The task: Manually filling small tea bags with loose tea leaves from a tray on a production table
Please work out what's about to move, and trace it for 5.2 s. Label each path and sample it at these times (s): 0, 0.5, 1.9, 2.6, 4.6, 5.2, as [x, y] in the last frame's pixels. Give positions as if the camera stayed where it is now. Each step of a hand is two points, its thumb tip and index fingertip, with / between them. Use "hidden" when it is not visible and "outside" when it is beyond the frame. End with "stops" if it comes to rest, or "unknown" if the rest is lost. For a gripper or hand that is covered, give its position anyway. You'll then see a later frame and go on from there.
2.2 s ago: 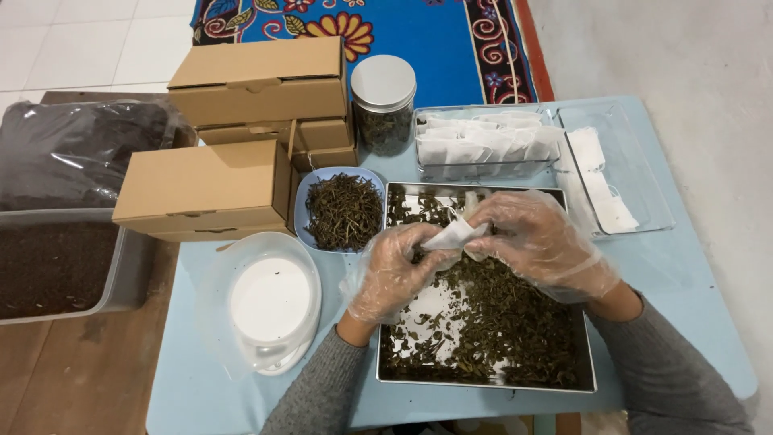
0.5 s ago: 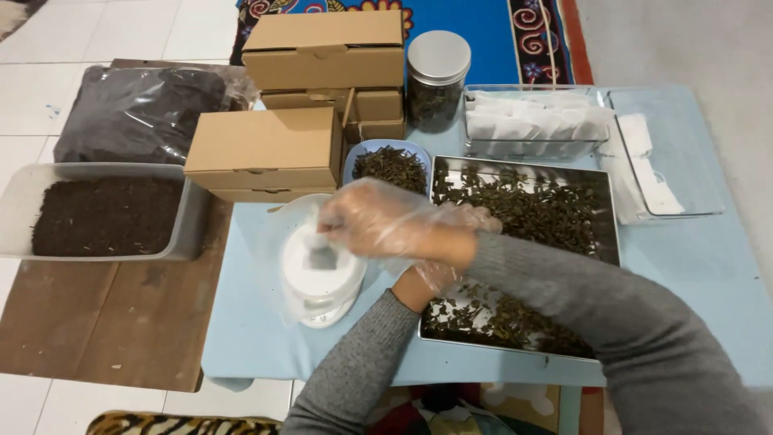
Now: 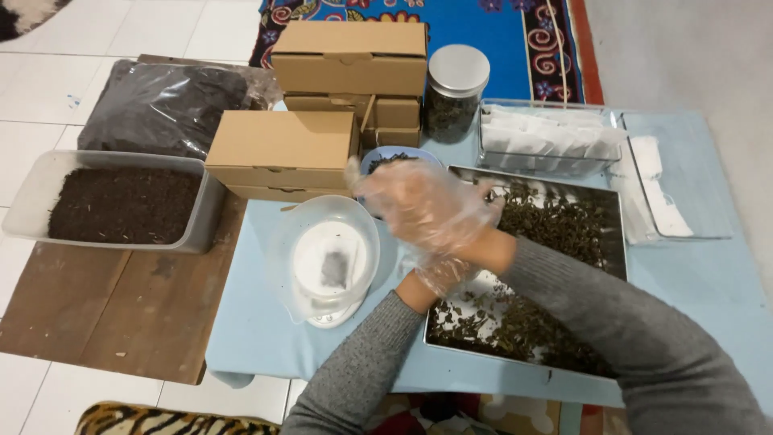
small white filled tea bag: [335, 268] [335, 268] [581, 120] [571, 133] hidden hidden
left hand: [536, 218]/[518, 177] [514, 246]/[498, 182] [505, 229]/[490, 173] [494, 230]/[488, 175] [523, 220]/[510, 207] [502, 200]/[496, 203]
right hand: [383, 162]/[358, 163] [386, 171]/[380, 169] [572, 105]/[568, 104] [567, 137]/[571, 117] [529, 210]/[527, 212] [519, 218]/[519, 215]

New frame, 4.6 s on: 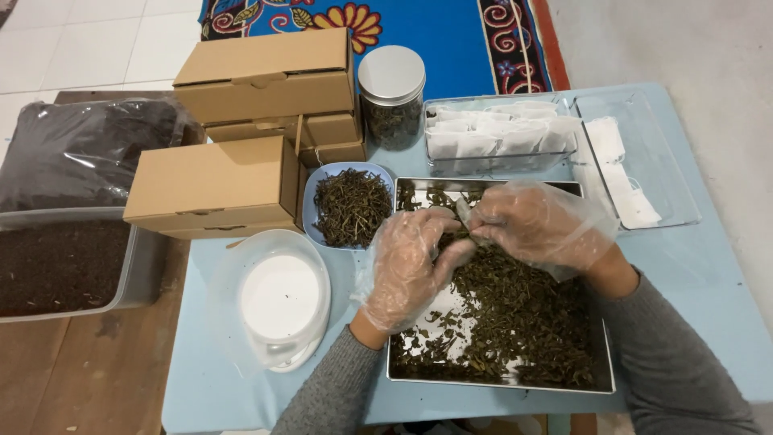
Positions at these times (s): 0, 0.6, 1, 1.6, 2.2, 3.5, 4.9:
left hand: [471, 244]/[458, 228] [442, 228]/[437, 230] [434, 222]/[441, 225] [439, 220]/[439, 232] [440, 223]/[443, 232] [430, 231]/[430, 220] [439, 234]/[441, 221]
right hand: [480, 226]/[480, 227] [470, 236]/[471, 233] [474, 238]/[476, 240] [476, 224]/[480, 228] [469, 229]/[472, 230] [439, 219]/[437, 214] [446, 171]/[439, 168]

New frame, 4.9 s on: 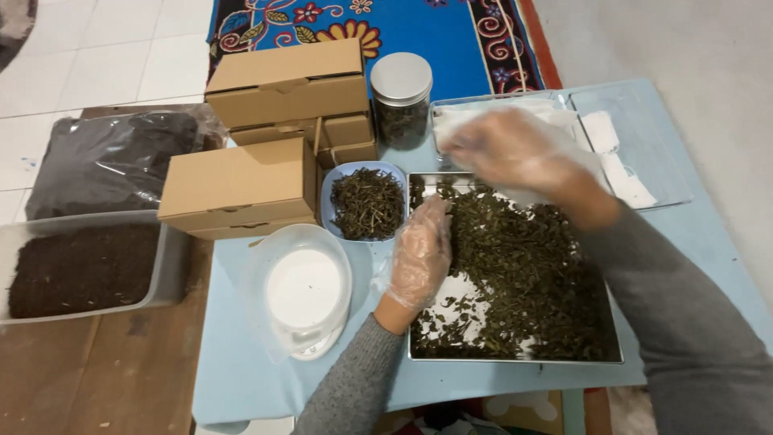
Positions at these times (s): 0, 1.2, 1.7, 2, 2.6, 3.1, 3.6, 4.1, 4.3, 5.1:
left hand: [450, 221]/[452, 209] [417, 253]/[422, 216] [423, 248]/[430, 214] [413, 238]/[428, 209] [491, 264]/[480, 243] [487, 229]/[479, 226] [491, 229]/[483, 235] [479, 221]/[478, 226] stops
right hand: [458, 157]/[450, 157] [554, 167]/[540, 178] [539, 163]/[547, 198] [560, 163]/[557, 175] [518, 231]/[525, 230] [498, 205]/[503, 216] [488, 209]/[489, 215] [491, 209]/[482, 210] stops

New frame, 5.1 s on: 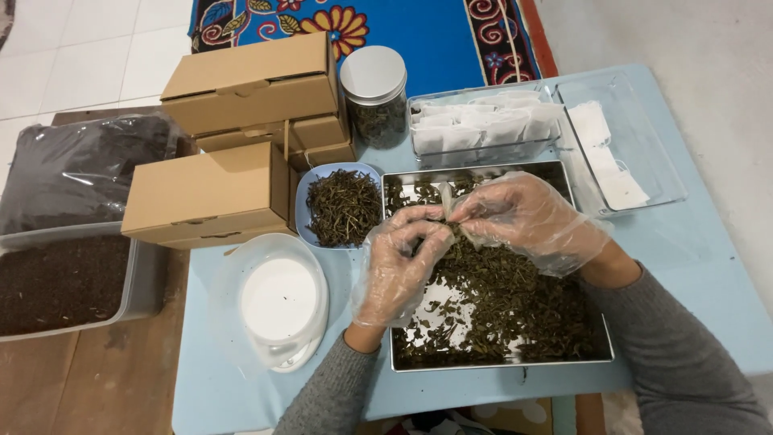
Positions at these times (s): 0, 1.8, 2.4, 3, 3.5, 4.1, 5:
left hand: [452, 228]/[451, 236] [352, 203]/[334, 186] [404, 204]/[412, 193] [432, 226]/[440, 220] [463, 237]/[459, 221] [460, 235]/[461, 224] [369, 190]/[368, 188]
right hand: [462, 220]/[452, 218] [490, 232]/[498, 237] [475, 241]/[476, 237] [476, 221]/[477, 221] [470, 225]/[464, 229] [468, 221]/[458, 220] [470, 210]/[465, 217]

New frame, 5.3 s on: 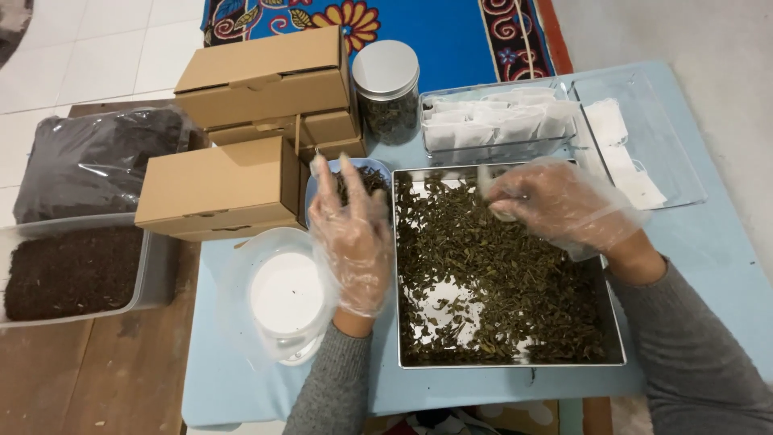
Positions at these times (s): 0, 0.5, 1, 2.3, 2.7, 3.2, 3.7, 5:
left hand: [375, 192]/[346, 161] [469, 254]/[471, 219] [460, 226]/[459, 213] [442, 214]/[445, 201] [441, 214]/[444, 201] [450, 220]/[453, 210] [422, 226]/[456, 224] [454, 235]/[442, 232]
right hand: [498, 200]/[491, 198] [525, 233]/[516, 204] [499, 202]/[489, 204] [513, 209]/[514, 216] [516, 246]/[521, 248] [509, 198]/[512, 205] [405, 195]/[404, 193] [472, 201]/[476, 198]

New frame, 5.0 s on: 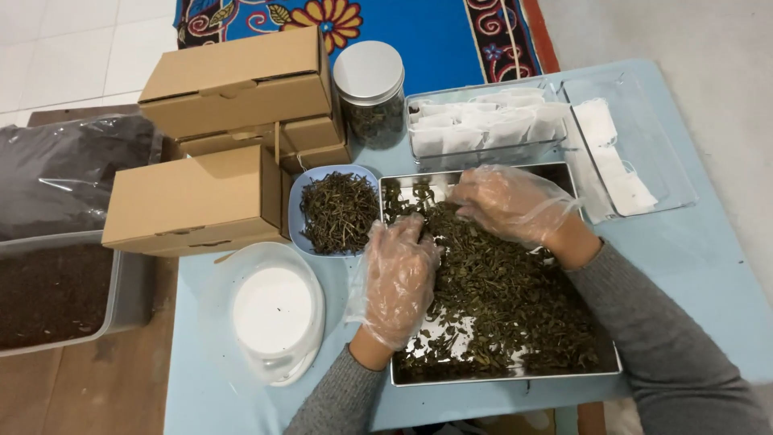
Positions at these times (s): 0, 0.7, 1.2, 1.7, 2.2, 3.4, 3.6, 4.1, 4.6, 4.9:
left hand: [442, 246]/[430, 242] [428, 236]/[418, 249] [429, 231]/[420, 233] [446, 238]/[445, 238] [430, 232]/[437, 237] [360, 253]/[357, 233] [405, 233]/[414, 222] [398, 218]/[398, 215] stops
right hand: [460, 210]/[464, 206] [457, 202]/[452, 198] [459, 207]/[461, 207] [453, 239]/[448, 221] [458, 223]/[451, 210] [402, 183]/[407, 185] [450, 209]/[450, 208] [466, 201]/[475, 202] [450, 225]/[457, 220] [455, 223]/[464, 216]

